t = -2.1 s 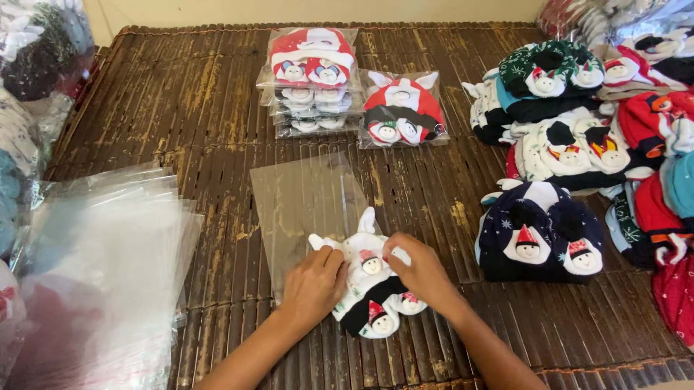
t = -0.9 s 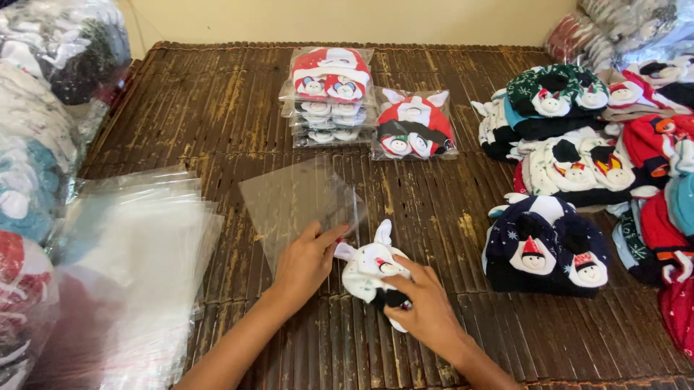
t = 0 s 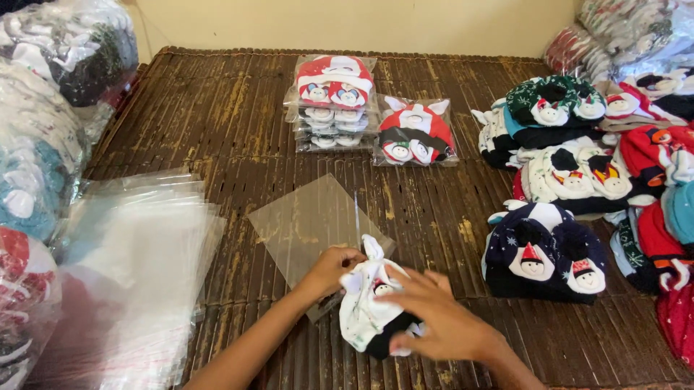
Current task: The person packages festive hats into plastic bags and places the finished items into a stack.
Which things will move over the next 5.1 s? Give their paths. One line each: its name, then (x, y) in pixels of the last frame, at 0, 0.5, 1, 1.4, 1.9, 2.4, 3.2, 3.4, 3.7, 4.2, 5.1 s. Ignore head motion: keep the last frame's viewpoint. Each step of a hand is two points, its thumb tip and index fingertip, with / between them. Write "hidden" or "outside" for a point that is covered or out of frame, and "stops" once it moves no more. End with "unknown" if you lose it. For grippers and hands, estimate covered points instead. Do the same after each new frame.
white snowman hat with booties: (377, 303) (372, 308) (366, 322) (363, 323) (362, 322) (367, 315) (372, 296) (366, 283) (366, 280) (352, 258) (367, 272)
clear plastic bag: (314, 233) (315, 230) (312, 221) (315, 223) (322, 228) (328, 235) (335, 232) (332, 227) (336, 228) (323, 217) (364, 257)
left hand: (360, 270)/(368, 263) (361, 258)/(371, 249) (370, 253)/(377, 240) (374, 262)/(386, 250) (371, 256)/(383, 242) (373, 284)/(377, 260) (370, 357)/(363, 291) (355, 333)/(358, 288) (345, 335)/(340, 278) (328, 313)/(326, 267) (332, 320)/(340, 290)
right hand: (395, 340)/(373, 300) (366, 299)/(366, 281) (357, 305)/(360, 290) (357, 293)/(363, 282) (352, 297)/(356, 287) (371, 319)/(369, 290) (416, 348)/(394, 277) (409, 328)/(391, 265) (419, 324)/(400, 245) (391, 298)/(389, 221) (410, 317)/(419, 286)

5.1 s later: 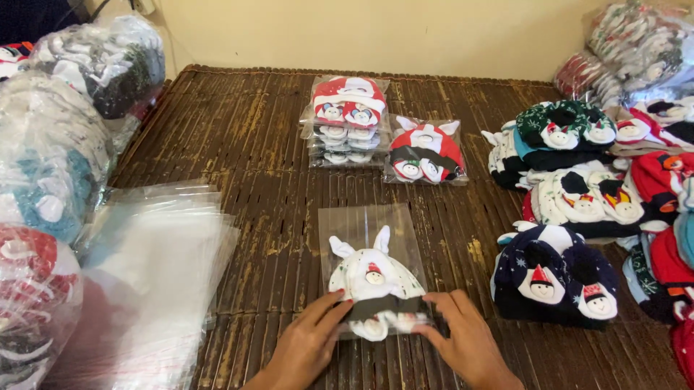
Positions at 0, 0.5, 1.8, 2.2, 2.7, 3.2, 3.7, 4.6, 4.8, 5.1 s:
white snowman hat with booties: (375, 284) (380, 291) (377, 244) (376, 246) (375, 244) (377, 234) (376, 253) (414, 224) (444, 155) (436, 133)
clear plastic bag: (372, 269) (378, 278) (380, 267) (379, 274) (379, 274) (378, 238) (376, 255) (411, 229) (441, 161) (434, 138)
left hand: (339, 331)/(347, 301) (371, 344)/(377, 304) (377, 377)/(383, 316) (322, 291)/(325, 299) (329, 297)/(329, 295) (324, 272)/(330, 268) (329, 314)/(332, 292) (365, 249)/(362, 223) (400, 179)/(406, 161) (404, 151)/(409, 144)
right hand: (417, 331)/(426, 300) (418, 348)/(419, 306) (399, 385)/(384, 348) (436, 271)/(436, 283) (436, 277)/(435, 282) (439, 257)/(430, 257) (438, 288)/(427, 290) (459, 254)/(451, 237) (492, 180)/(486, 178) (474, 158)/(466, 152)

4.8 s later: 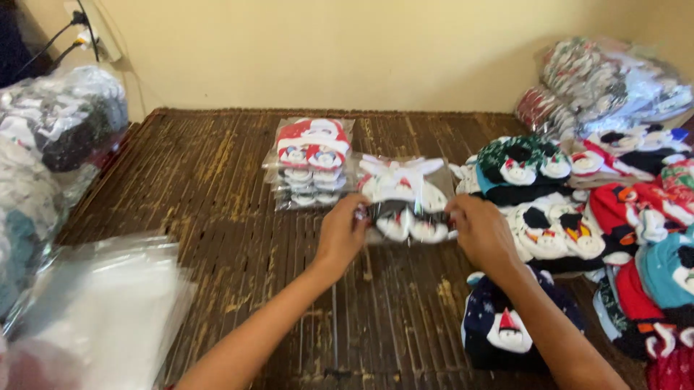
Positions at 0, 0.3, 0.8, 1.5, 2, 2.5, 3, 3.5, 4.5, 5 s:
white snowman hat with booties: (403, 197) (401, 169) (393, 175) (391, 170) stops
clear plastic bag: (403, 200) (401, 171) (393, 177) stops
navy snowflake hat: (518, 309) (518, 309) (518, 309) (524, 299) (527, 277) (343, 346) (345, 337) (343, 338) (349, 329) (343, 333)
navy snowman bootie: (507, 322) (508, 317) (510, 311) (511, 304) (423, 332) (331, 362) (333, 352) (330, 350) (401, 306) (361, 362)
navy snowman bootie: (560, 321) (560, 321) (560, 321) (564, 317) (470, 339) (372, 362) (376, 346) (395, 318) (409, 325) (416, 329)
left hand: (364, 219)/(369, 202) (371, 186)/(375, 179) (374, 215)/(381, 188) (331, 359)/(343, 340) (348, 386)/(364, 370) (328, 344)/(322, 300) (325, 317)/(315, 281) (309, 303)/(298, 281) (347, 351)/(353, 344) (356, 350)/(361, 346)
right hand: (456, 217)/(451, 214) (443, 188)/(435, 183) (424, 184)/(426, 170) (493, 370)/(480, 294) (540, 281)/(543, 265) (371, 347)/(360, 333) (378, 314)/(373, 311) (403, 301)/(400, 284) (417, 312)/(416, 298) outside/(342, 380)

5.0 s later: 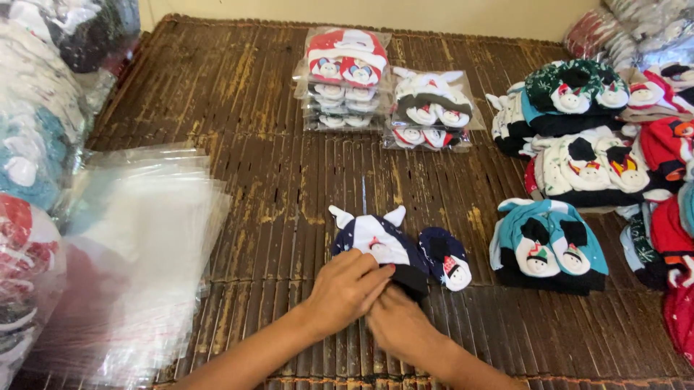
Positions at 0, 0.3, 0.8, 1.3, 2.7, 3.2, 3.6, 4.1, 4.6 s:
navy snowman bootie: (393, 282) (368, 312) (358, 308) (363, 316) (369, 321) (369, 321) (369, 321) (371, 316) (362, 320)
navy snowman bootie: (445, 258) (445, 258) (445, 258) (445, 258) (391, 311) (397, 310) (409, 309) (406, 309) (403, 311)
left hand: (387, 272)/(393, 268) (369, 301)/(382, 268) (352, 283)/(364, 266) (341, 281)/(358, 262) (380, 276)/(381, 276) (376, 300)/(388, 263) (374, 308)/(392, 279) (352, 343)/(358, 335) (339, 341)/(345, 332)
right hand: (368, 313)/(367, 302) (385, 336)/(371, 308) (376, 330)/(360, 310) (364, 343)/(366, 339) (396, 345)/(378, 316) (424, 340)/(394, 300) (430, 311)/(414, 286) (405, 331)/(408, 312) (398, 333)/(404, 313)

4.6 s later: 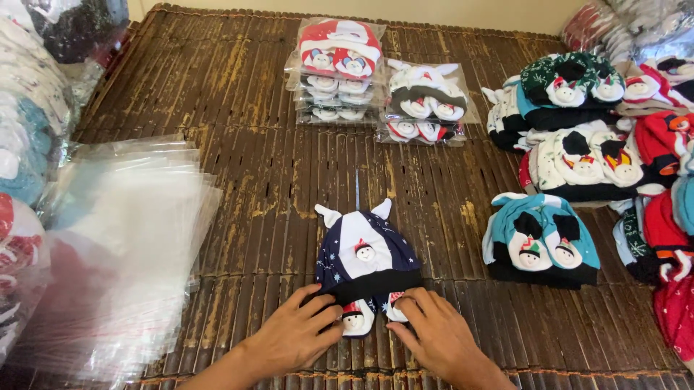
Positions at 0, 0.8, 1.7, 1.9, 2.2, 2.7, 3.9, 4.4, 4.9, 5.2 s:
navy snowflake hat: (367, 255) (373, 258) (369, 263) (369, 267) (373, 262) (375, 264) (374, 263) (372, 253) (386, 274) (381, 289)
navy snowman bootie: (356, 315) (357, 318) (357, 318) (357, 318) (357, 318) (357, 318) (359, 316) (388, 306) (417, 343) (410, 342)
clear plastic bag: hidden hidden (222, 199) (285, 195) (330, 187) (344, 197) (338, 205) (314, 187) (331, 208) (331, 202)
left hand: (332, 336)/(338, 327) (337, 295)/(346, 251) (218, 216)/(220, 207) (302, 207)/(305, 207) (346, 265)/(345, 223) (339, 236)/(346, 229) (366, 250)/(369, 251) (336, 211)/(346, 205) (359, 246)/(368, 237) (368, 242)/(371, 251)
right hand: (392, 327)/(398, 307) (418, 280)/(413, 264) (345, 298)/(350, 240) (338, 254)/(335, 239) (379, 218)/(372, 218) (394, 258)/(424, 256) (334, 327)/(361, 272) (385, 293)/(383, 266) (411, 328)/(406, 291) (393, 336)/(382, 287)

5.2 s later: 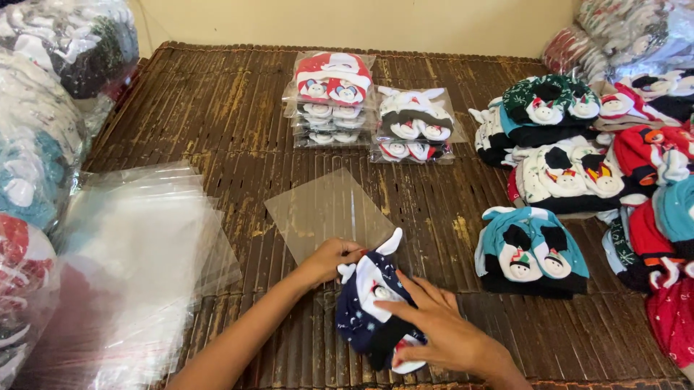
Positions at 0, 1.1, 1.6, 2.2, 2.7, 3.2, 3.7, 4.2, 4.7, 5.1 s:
navy snowflake hat: (377, 303) (386, 304) (382, 307) (380, 299) (370, 264) (361, 244) (355, 236) (355, 239) (367, 239) (366, 244)
navy snowman bootie: (406, 355) (402, 364) (400, 357) (398, 357) (367, 318) (352, 289) (345, 284) (342, 287) (376, 276) (374, 292)
navy snowman bootie: hidden (438, 325) (428, 344) (431, 336) (405, 311) (388, 286) (382, 282) (379, 283) (406, 272) (408, 279)
clear plastic bag: (329, 219) (326, 219) (334, 219) (339, 231) (345, 208) (344, 205) (345, 203) (337, 207) (341, 205) (344, 212)
left hand: (364, 258)/(368, 266) (369, 266)/(381, 239) (381, 271)/(388, 243) (370, 361)/(370, 317) (356, 323)/(336, 251) (344, 308)/(333, 243) (313, 242)/(294, 239) (327, 242)/(323, 236) (338, 250)/(341, 239) (335, 261)/(289, 221)
right hand: (390, 351)/(379, 301) (362, 305)/(364, 284) (370, 290)/(371, 281) (415, 350)/(405, 305) (415, 326)/(399, 234) (397, 291)/(393, 218) (401, 231)/(406, 229) (389, 256)/(390, 247) (426, 245)/(400, 242) (407, 262)/(401, 262)

